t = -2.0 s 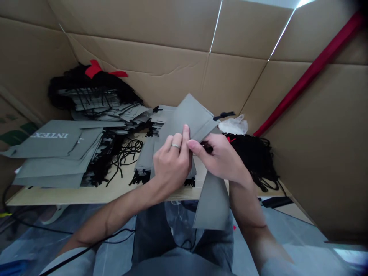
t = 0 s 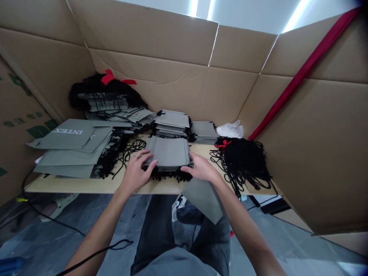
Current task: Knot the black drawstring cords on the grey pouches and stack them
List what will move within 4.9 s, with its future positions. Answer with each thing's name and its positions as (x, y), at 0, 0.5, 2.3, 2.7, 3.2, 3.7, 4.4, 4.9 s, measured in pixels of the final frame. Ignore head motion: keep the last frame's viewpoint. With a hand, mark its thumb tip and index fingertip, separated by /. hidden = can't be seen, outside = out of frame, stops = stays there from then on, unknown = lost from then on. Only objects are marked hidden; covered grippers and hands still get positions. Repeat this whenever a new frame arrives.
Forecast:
grey drawstring pouch: (204, 198) (202, 196) (209, 156) (209, 142) (195, 145) (188, 130) (189, 132) (191, 135)
grey drawstring pouch: (204, 129) (204, 129) (202, 126) (201, 120) (196, 111) (186, 114) stops
left hand: (155, 160)/(154, 156) (161, 145)/(157, 138) unknown
right hand: (181, 168)/(183, 155) (182, 165)/(185, 157) (202, 137)/(204, 135) (207, 118)/(205, 120) (184, 128)/(183, 126) (191, 115)/(189, 113) (193, 117)/(191, 114) (192, 121)/(192, 118)

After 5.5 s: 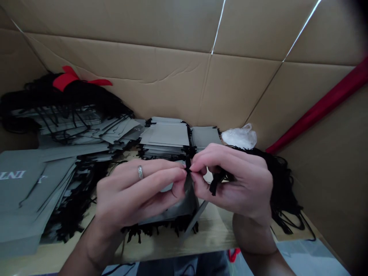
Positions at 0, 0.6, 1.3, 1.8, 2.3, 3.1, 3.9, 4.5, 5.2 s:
grey drawstring pouch: (197, 217) (196, 217) (206, 227) (218, 228) (223, 227) (220, 213) (223, 218) (227, 225) (231, 222)
grey drawstring pouch: (187, 193) (190, 186) (190, 215) (182, 178) (189, 192) (185, 182) (189, 187) (192, 191) (194, 196)
left hand: (184, 176)/(184, 179) (185, 184)/(189, 177) (185, 178)/(191, 176) (190, 178)/(198, 175) unknown
right hand: (197, 174)/(194, 176) (200, 174)/(200, 174) (199, 175)/(201, 176) (192, 180)/(194, 162) (203, 177)/(207, 179) (196, 167)/(204, 165) (199, 162)/(203, 162) (194, 176)/(199, 161) (196, 181)/(203, 178)

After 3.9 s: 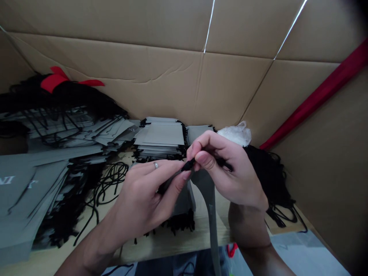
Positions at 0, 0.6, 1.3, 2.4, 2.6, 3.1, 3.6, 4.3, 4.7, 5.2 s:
grey drawstring pouch: (211, 215) (215, 222) (218, 218) (212, 217) (214, 217) (207, 224) (213, 219) (212, 216) (196, 214) (200, 213)
grey drawstring pouch: (179, 186) (182, 190) (184, 194) (185, 190) (184, 192) (184, 197) (181, 203) (174, 205) (173, 200) (176, 194)
left hand: (187, 175)/(189, 176) (183, 174)/(188, 177) (185, 184)/(180, 203) (185, 177)/(179, 190) (187, 174)/(180, 187) (183, 178)/(187, 186) (181, 177)/(177, 192) (185, 168)/(188, 163) (181, 163)/(190, 161) (177, 166)/(186, 163)
right hand: (189, 161)/(193, 160) (184, 175)/(189, 159) (186, 180)/(192, 176) (190, 163)/(198, 162) (190, 165)/(199, 158) (181, 176)/(187, 169) (183, 165)/(183, 163) (193, 150)/(192, 148) (191, 159)/(187, 159) (193, 163)/(192, 166)

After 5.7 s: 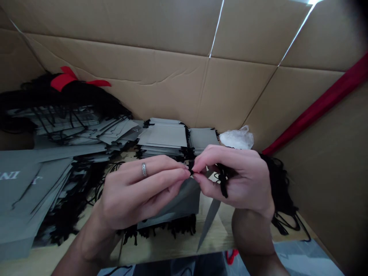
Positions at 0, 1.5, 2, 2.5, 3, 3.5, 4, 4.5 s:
grey drawstring pouch: (209, 221) (205, 226) (201, 222) (202, 228) (189, 213) (213, 221) (205, 219) (206, 217)
grey drawstring pouch: (183, 196) (192, 213) (183, 194) (184, 212) (181, 190) (182, 190) (186, 191) (188, 191)
left hand: (178, 179)/(191, 180) (185, 182)/(188, 184) (181, 180)/(181, 185) (184, 177)/(182, 182) (186, 169)/(191, 163) (188, 174)/(197, 168) (190, 177)/(203, 170) (191, 178)/(205, 172)
right hand: (196, 177)/(196, 175) (196, 179)/(195, 178) (195, 177)/(194, 179) (191, 179)/(194, 176) (195, 166)/(197, 165) (196, 166)/(198, 165) (201, 168)/(204, 167) (202, 167)/(206, 167)

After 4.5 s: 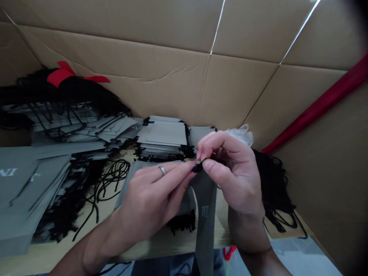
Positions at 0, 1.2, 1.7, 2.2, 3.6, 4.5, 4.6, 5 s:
grey drawstring pouch: (205, 215) (214, 211) (215, 215) (200, 214) (221, 216) (208, 232) (210, 230) (218, 223)
grey drawstring pouch: (187, 189) (188, 187) (187, 190) (182, 191) (178, 187) (175, 184) (171, 187) (171, 171)
left hand: (191, 176)/(205, 170) (191, 174)/(205, 172) (186, 177)/(199, 174) (184, 173)/(188, 181) (187, 168)/(192, 168) (154, 127)/(160, 126) (160, 133)/(158, 137) (166, 126)/(171, 132)
right hand: (202, 165)/(206, 165) (197, 169)/(198, 167) (195, 170)/(197, 165) (188, 165)/(190, 166) (192, 149)/(193, 149) (185, 178)/(183, 188) (187, 174)/(186, 185) (182, 187)/(174, 193)

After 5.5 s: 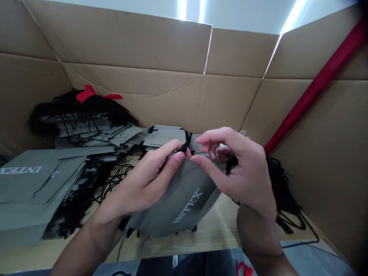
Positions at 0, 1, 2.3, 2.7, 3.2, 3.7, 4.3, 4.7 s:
grey drawstring pouch: (214, 205) (213, 208) (211, 215) (227, 228) (224, 216) (224, 226) (212, 217) (210, 212)
grey drawstring pouch: (179, 198) (182, 202) (177, 204) (178, 203) (181, 207) (183, 196) (181, 207) (182, 213)
left hand: (185, 155)/(185, 164) (188, 162)/(189, 181) (179, 175)/(184, 177) (187, 172)/(183, 172) (184, 176)/(190, 177) (184, 166)/(184, 166) (184, 170)/(186, 170) (186, 166)/(188, 164)
right hand: (195, 156)/(198, 147) (190, 161)/(190, 161) (197, 167)/(192, 171) (196, 174)/(196, 172) (198, 168)/(194, 174) (197, 169)/(199, 168) (200, 166)/(201, 169) (198, 164)/(200, 162)

